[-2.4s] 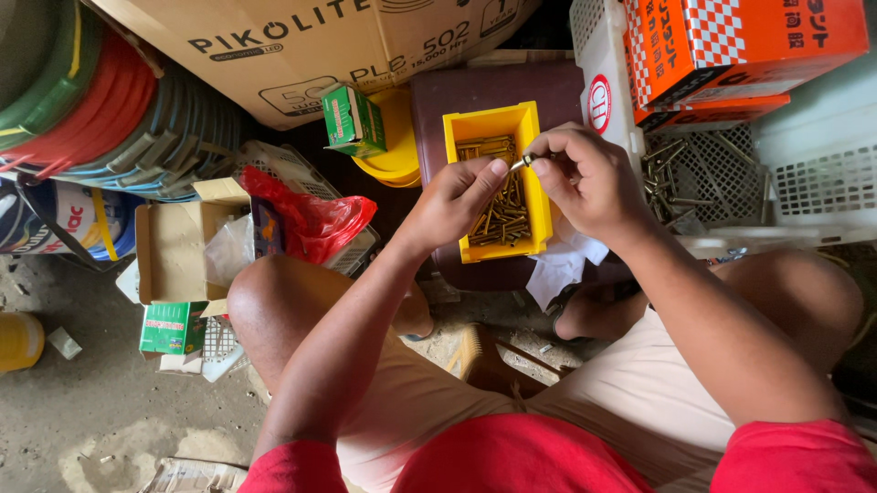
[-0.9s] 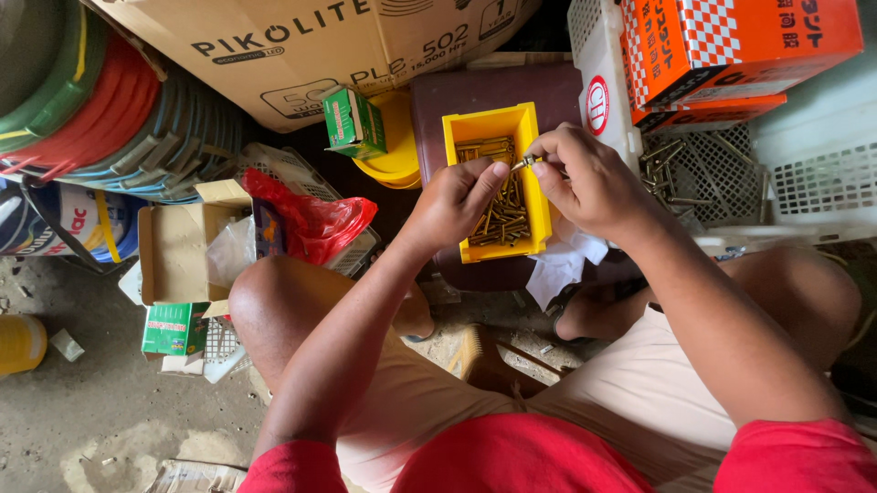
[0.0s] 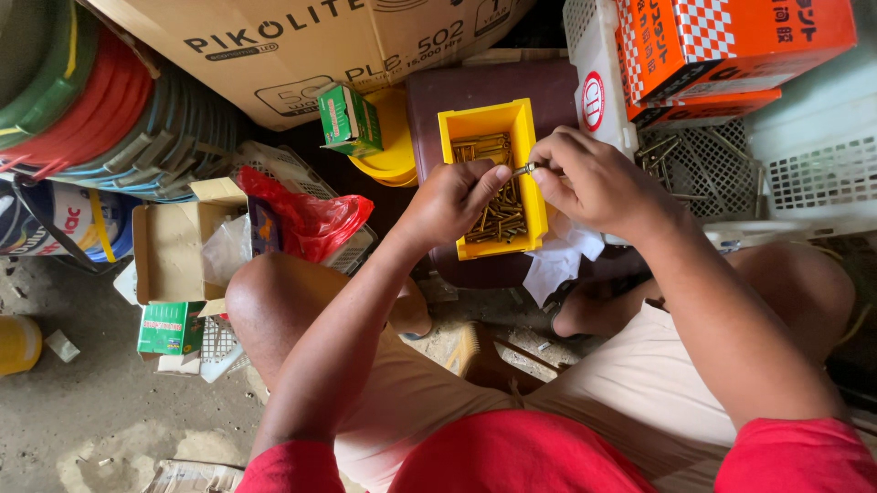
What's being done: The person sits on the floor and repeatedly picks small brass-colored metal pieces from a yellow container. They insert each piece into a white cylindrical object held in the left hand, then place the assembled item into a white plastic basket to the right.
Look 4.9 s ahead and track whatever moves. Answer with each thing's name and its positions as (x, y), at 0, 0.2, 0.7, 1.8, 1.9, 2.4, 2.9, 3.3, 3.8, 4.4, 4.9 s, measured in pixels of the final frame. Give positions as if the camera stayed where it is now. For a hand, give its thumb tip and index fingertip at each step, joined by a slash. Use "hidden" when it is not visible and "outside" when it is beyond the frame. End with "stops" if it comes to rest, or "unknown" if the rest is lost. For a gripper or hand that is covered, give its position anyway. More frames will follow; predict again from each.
brass anchor bolt: (518, 173) (518, 172) (522, 177) (517, 172) (520, 175) (518, 179) (520, 180) (522, 180) (532, 178) (702, 173) hidden
left hand: (500, 167)/(487, 202) (502, 167)/(489, 203) (511, 176)/(497, 196) (502, 173)/(493, 185) (509, 177)/(496, 190) (507, 179)/(497, 189) (509, 180)/(500, 192) (506, 179)/(498, 200) (490, 159)/(509, 197) (482, 125)/(488, 152) (444, 118)/(455, 147)
right hand: (536, 172)/(537, 161) (537, 174)/(534, 163) (534, 161)/(549, 187) (533, 166)/(535, 167) (535, 157)/(544, 182) (530, 168)/(534, 176) (530, 180)/(538, 177) (533, 187)/(537, 166) (555, 168)/(555, 160) (709, 150)/(731, 158) (654, 155)/(675, 157)

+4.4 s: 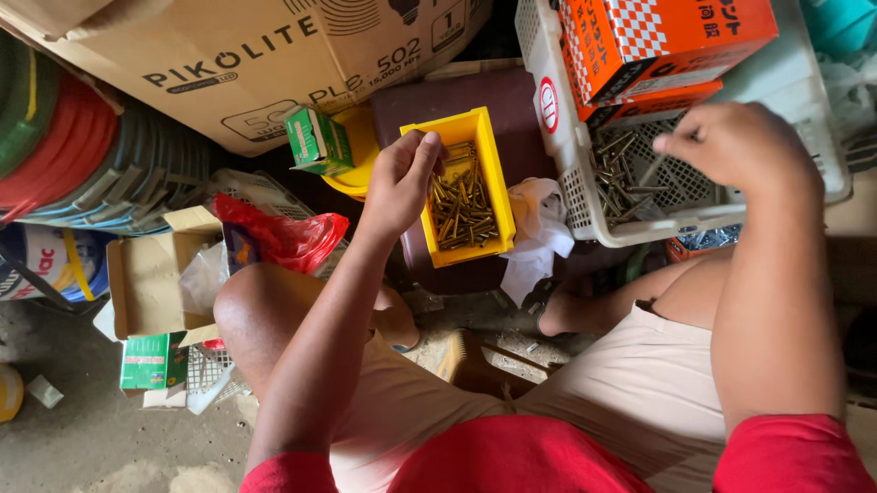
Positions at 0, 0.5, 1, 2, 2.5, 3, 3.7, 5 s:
left hand: (435, 136)/(445, 162) (396, 132)/(411, 159) (392, 132)/(408, 157) (398, 136)/(407, 163) (403, 137)/(409, 165) (404, 138)/(409, 167) (407, 139)/(407, 170) (409, 138)/(420, 156)
right hand: (656, 143)/(678, 149) (606, 152)/(627, 152) (619, 166)/(590, 172) (569, 173)/(575, 177) (568, 173)/(573, 176) (567, 176)/(569, 177) (556, 182)/(556, 180) (538, 180)/(539, 178)

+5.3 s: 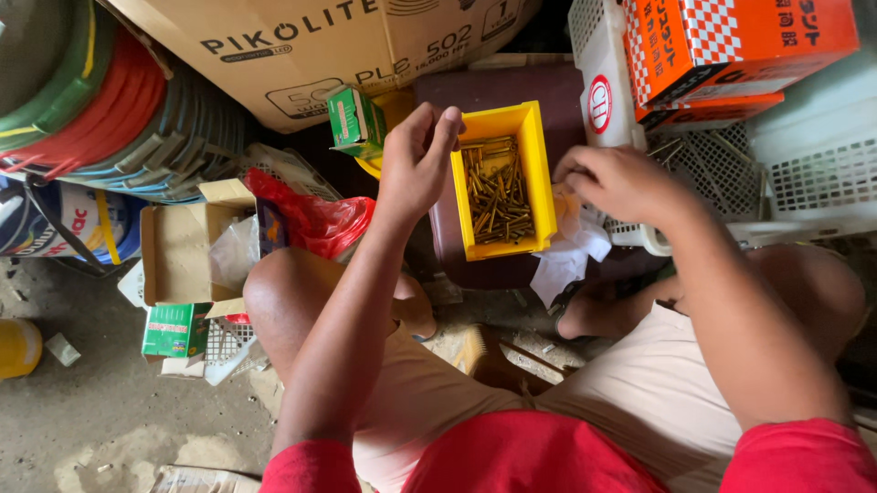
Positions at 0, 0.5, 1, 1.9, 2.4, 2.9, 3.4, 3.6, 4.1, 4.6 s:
brass anchor bolt: hidden hidden hidden hidden (545, 179) (518, 126) (475, 89) (462, 103) (462, 102) (429, 93)
left hand: (452, 111)/(461, 134) (424, 103)/(437, 133) (429, 110)/(439, 134) (447, 121)/(451, 138) (528, 175)/(531, 171) (495, 147)/(502, 156) (469, 130)/(479, 118) (457, 136)/(469, 129) (464, 140)/(476, 121) (431, 123)/(438, 121)
right hand: (565, 179)/(561, 177) (537, 138)/(519, 129) (500, 158)/(498, 153) (495, 193)/(505, 195) (574, 161)/(567, 162) (579, 147)/(574, 132) (563, 175)/(539, 163) (561, 183)/(539, 169) (526, 153)/(519, 154) (478, 150)/(486, 157)

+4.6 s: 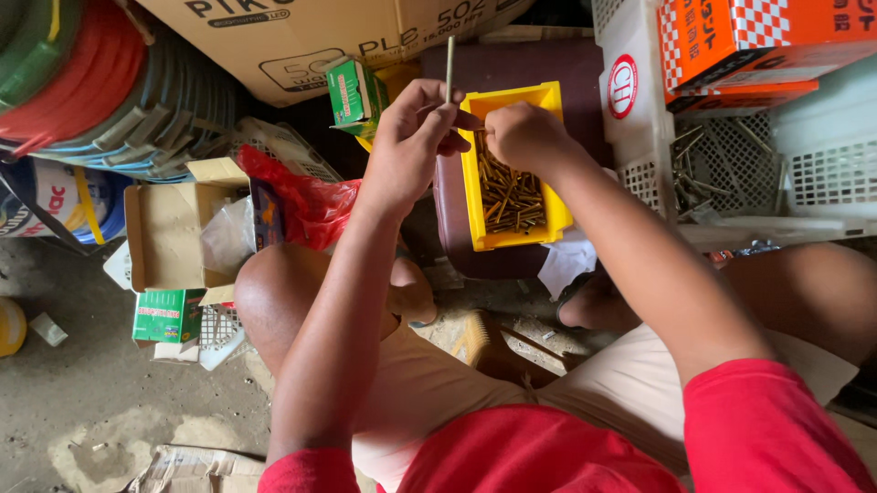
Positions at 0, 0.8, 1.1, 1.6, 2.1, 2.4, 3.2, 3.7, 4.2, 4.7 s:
brass anchor bolt: (449, 71) (457, 78) (452, 83) (473, 86) (491, 79) (483, 79) (483, 82) (480, 82) (474, 79) (517, 117)
left hand: (450, 105)/(458, 104) (455, 110)/(462, 112) (450, 112)/(456, 116) (469, 117)/(480, 109) (484, 109)/(490, 112) (477, 109)/(483, 111) (478, 111)/(485, 110) (475, 112)/(481, 115) (468, 108)/(474, 111) (500, 137)/(511, 138)
right hand: (491, 133)/(499, 140) (522, 150)/(520, 154) (510, 142)/(514, 150) (524, 156)/(524, 165) (527, 215)/(524, 212) (517, 204)/(523, 211) (511, 205)/(515, 213) (512, 217)/(515, 226) (510, 205)/(529, 209) (591, 160)/(577, 168)

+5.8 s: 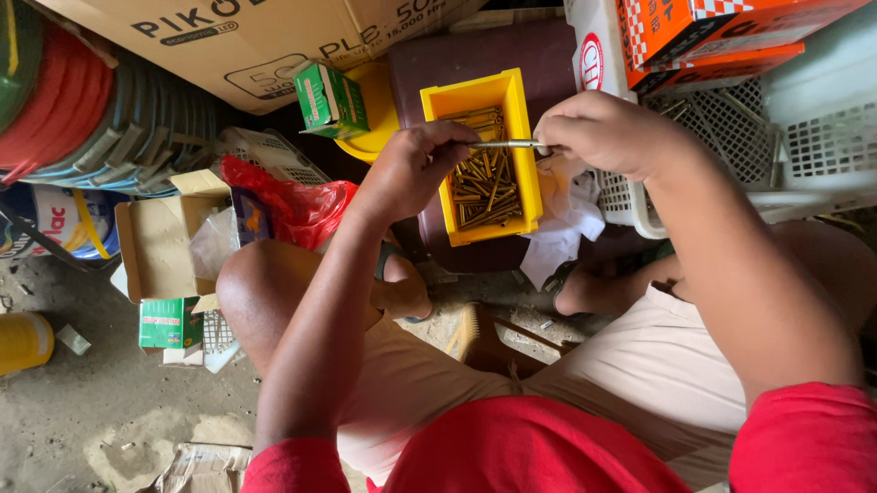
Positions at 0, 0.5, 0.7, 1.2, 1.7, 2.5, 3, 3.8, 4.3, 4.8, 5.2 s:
brass anchor bolt: (496, 144) (498, 135) (501, 143) (492, 110) (431, 82) (421, 81) (512, 109) (511, 134) (476, 101) (414, 88) (412, 82)
left hand: (464, 150)/(480, 145) (473, 149)/(500, 131) (479, 137)/(507, 134) (478, 133)/(484, 145) (425, 104)/(441, 116) (412, 102)/(427, 119) (478, 142)/(488, 160) (497, 130)/(513, 131) (458, 116)/(472, 126) (402, 105)/(418, 111) (397, 97)/(416, 102)
right hand: (542, 136)/(552, 157) (514, 116)/(518, 114) (512, 109)/(516, 111) (504, 107)/(503, 102) (486, 150)/(503, 155) (461, 156)/(478, 150) (539, 84)/(532, 78) (529, 125)/(523, 128) (557, 103)/(549, 90) (553, 120)/(530, 105) (550, 101)/(517, 108)

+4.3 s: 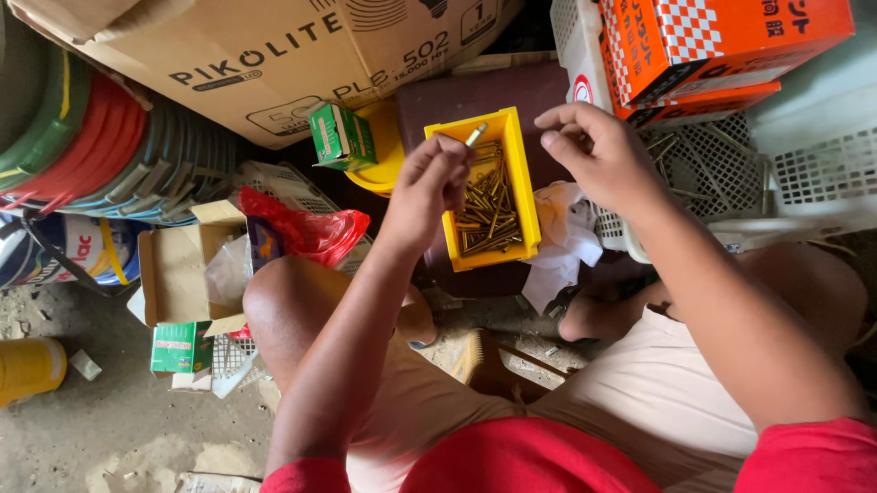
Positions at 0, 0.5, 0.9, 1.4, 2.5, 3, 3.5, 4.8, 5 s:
brass anchor bolt: (473, 137) (416, 127) (414, 121) (397, 114) (398, 115) (403, 114) (425, 127) (498, 179) (500, 180)
left hand: (457, 150)/(470, 159) (405, 141)/(420, 146) (400, 135)/(418, 138) (385, 128)/(400, 140) (387, 128)/(400, 142) (390, 127)/(402, 141) (414, 136)/(420, 154) (487, 183)/(487, 192) (487, 186)/(483, 196)
right hand: (548, 138)/(540, 126) (546, 152)/(524, 139) (542, 136)/(512, 142) (479, 154)/(481, 159) (493, 152)/(493, 161) (489, 153)/(490, 164) (502, 145)/(506, 137) (526, 163)/(518, 138) (556, 158)/(530, 152)

